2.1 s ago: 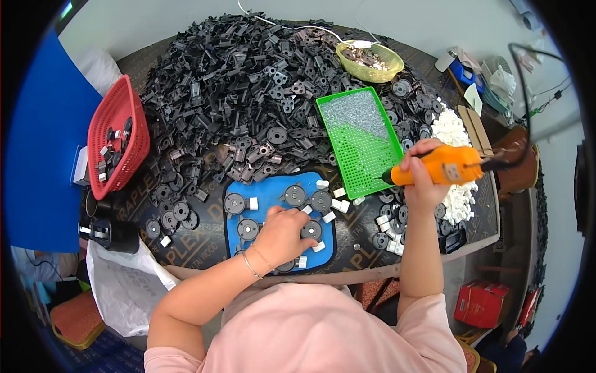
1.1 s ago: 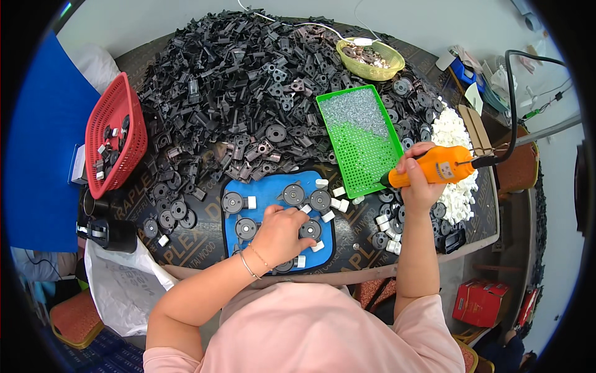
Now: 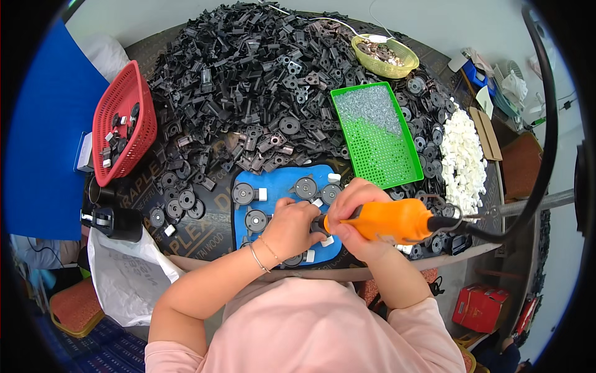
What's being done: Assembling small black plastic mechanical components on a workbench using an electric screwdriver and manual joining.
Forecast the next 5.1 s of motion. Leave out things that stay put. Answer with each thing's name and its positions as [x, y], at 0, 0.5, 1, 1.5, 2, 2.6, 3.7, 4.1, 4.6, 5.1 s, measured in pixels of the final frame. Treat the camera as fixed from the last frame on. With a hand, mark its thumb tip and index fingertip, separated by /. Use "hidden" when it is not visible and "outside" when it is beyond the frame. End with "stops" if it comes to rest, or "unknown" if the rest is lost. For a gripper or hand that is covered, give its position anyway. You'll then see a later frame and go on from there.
orange electric screwdriver: [384, 221] [445, 191] [448, 167] [445, 168] [396, 234] [388, 231] [395, 220] [458, 188] [439, 167] [450, 170]
black round component with white tab: [319, 225] [320, 226] [331, 213] stops
black round component with white tab: [292, 259] [292, 259] [293, 254] [303, 241] [311, 234] [310, 233] [314, 234] stops
left hand: [320, 237]/[315, 221] [321, 237]/[318, 218] [296, 267]/[300, 238] [297, 255]/[301, 234] [305, 250]/[309, 226] [304, 251]/[309, 226] [310, 248]/[311, 227] [313, 247]/[314, 228] [314, 248]/[315, 226] [315, 250]/[314, 222]
right hand: [329, 224]/[341, 211] [411, 188]/[422, 171] [422, 159]/[433, 150] [420, 160]/[431, 152] [344, 244]/[357, 222] [341, 242]/[352, 222] [350, 237]/[361, 214] [432, 184]/[441, 172] [415, 156]/[425, 148] [421, 158]/[433, 152]

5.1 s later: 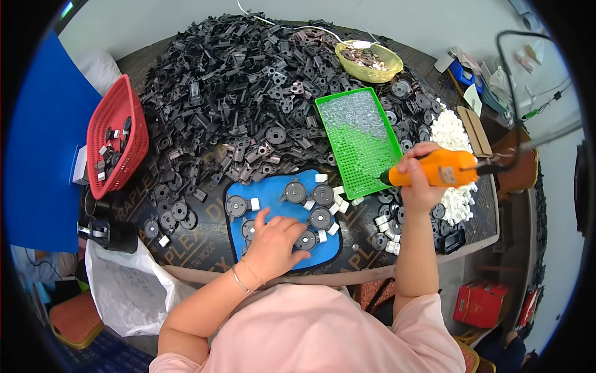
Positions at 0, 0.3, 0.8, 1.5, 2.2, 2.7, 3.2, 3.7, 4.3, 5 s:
orange electric screwdriver: [435, 170] [396, 224] [362, 236] [431, 171] [430, 168] [386, 240] [363, 253] [435, 202] [431, 158] [429, 176]
black round component with white tab: [305, 240] [304, 240] [300, 241] [306, 239] [305, 239] [301, 240] [300, 242] [304, 243] [320, 227] [320, 227]
left hand: [305, 256]/[304, 229] [307, 252]/[306, 228] [306, 252]/[305, 231] [304, 253]/[304, 230] [305, 253]/[304, 230] [306, 252]/[306, 229] [301, 249]/[304, 230] [306, 252]/[307, 229] [307, 246]/[304, 213] [263, 247]/[251, 219]
right hand: [405, 160]/[417, 153] [354, 229]/[365, 211] [311, 241]/[321, 229] [404, 164]/[415, 156] [405, 163]/[415, 155] [343, 248]/[354, 230] [311, 258]/[317, 246] [402, 203]/[413, 186] [406, 150]/[415, 143] [406, 170]/[413, 157]

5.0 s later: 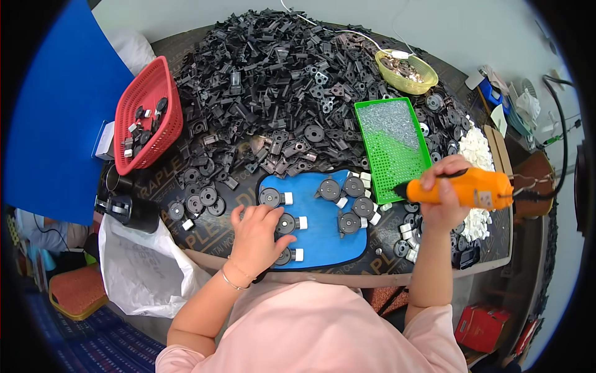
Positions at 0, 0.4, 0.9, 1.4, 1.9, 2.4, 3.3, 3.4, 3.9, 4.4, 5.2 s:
orange electric screwdriver: [459, 188] [368, 224] [349, 226] [406, 225] [457, 210] [451, 172] [421, 217] [408, 219] [393, 221] [435, 206] [449, 177]
black round component with white tab: [285, 223] [291, 222] [291, 222] [312, 227] [333, 232] [327, 226] [329, 226] [330, 227] [330, 227] [335, 228] [335, 227]
left hand: [290, 241]/[282, 212] [295, 238]/[290, 214] [295, 236]/[291, 216] [313, 241]/[312, 219] [326, 240]/[337, 222] [325, 243]/[333, 214] [328, 240]/[330, 216] [329, 241]/[330, 217] [329, 241]/[331, 220] stops
right hand: [439, 180]/[447, 169] [310, 232]/[323, 213] [296, 231]/[302, 218] [368, 248]/[373, 224] [438, 224]/[439, 202] [429, 162]/[438, 156] [380, 218]/[393, 201] [363, 222]/[376, 205] [344, 223]/[354, 207] [402, 223]/[407, 201] [423, 172]/[432, 163]

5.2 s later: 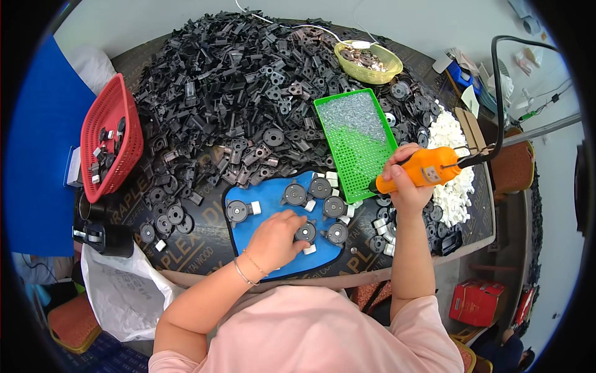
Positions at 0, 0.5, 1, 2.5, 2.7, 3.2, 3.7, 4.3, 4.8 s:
orange electric screwdriver: [419, 170] [433, 182] [367, 220] [416, 170] [417, 171] [404, 218] [354, 248] [390, 221] [418, 170]
black round component with white tab: [304, 232] [305, 233] [303, 234] [299, 219] stops
black round component with white tab: hidden hidden hidden [256, 266] [256, 266] [281, 243] stops
left hand: [304, 245]/[305, 222] [304, 245]/[304, 222] [306, 245]/[306, 222] [260, 283]/[254, 251] [260, 281]/[257, 253] [286, 260]/[283, 230] [286, 259]/[284, 230] [287, 260]/[284, 229] [291, 258]/[286, 227]
right hand: [390, 167]/[400, 157] [406, 179]/[414, 165] [315, 232]/[325, 216] [389, 167]/[398, 157] [388, 169]/[396, 159] [370, 226]/[378, 203] [298, 258]/[304, 246] [352, 241]/[357, 215] [390, 169]/[399, 157]

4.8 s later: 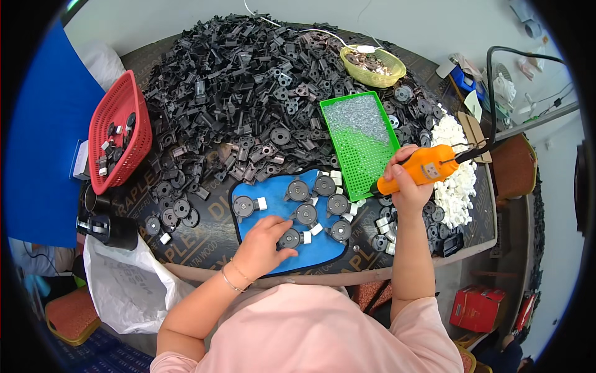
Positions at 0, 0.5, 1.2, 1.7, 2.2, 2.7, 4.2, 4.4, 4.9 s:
orange electric screwdriver: [419, 169] [417, 171] [348, 219] [341, 222] [363, 223] [356, 230] [420, 169] [416, 169] [426, 176]
right hand: [393, 167]/[402, 156] [391, 169]/[401, 159] [298, 233]/[307, 216] [287, 239]/[293, 223] [318, 245]/[324, 223] [307, 252]/[313, 230] [394, 169]/[402, 157] [391, 169]/[399, 157] [401, 176]/[407, 162]

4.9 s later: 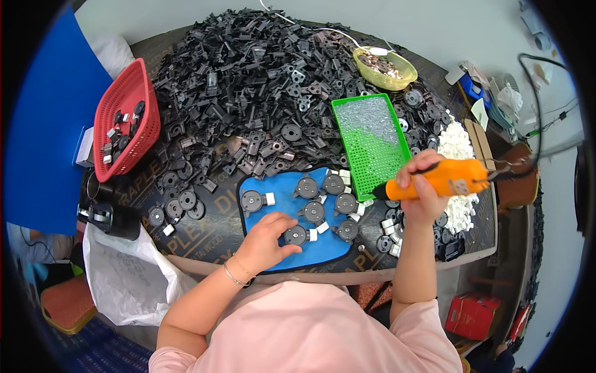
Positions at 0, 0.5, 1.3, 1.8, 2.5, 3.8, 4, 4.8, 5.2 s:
orange electric screwdriver: [436, 180] [362, 233] [357, 242] [404, 222] [436, 166] [351, 215] [349, 211] [425, 161] [424, 160]
black round component with white tab: [251, 200] [251, 200] [251, 200] [251, 200] [264, 206] [285, 219] stops
left hand: [298, 251]/[294, 223] [297, 250]/[297, 223] [297, 250]/[298, 223] [302, 254]/[299, 226] [264, 220]/[258, 192] [288, 233]/[289, 206] [287, 232]/[289, 206] unknown
right hand: [412, 179]/[419, 165] [314, 249]/[320, 230] [305, 255]/[312, 238] [383, 243]/[384, 213] [417, 158]/[426, 149] [299, 224]/[308, 209] [296, 224]/[303, 207] [404, 153]/[414, 145] [400, 152]/[412, 145]

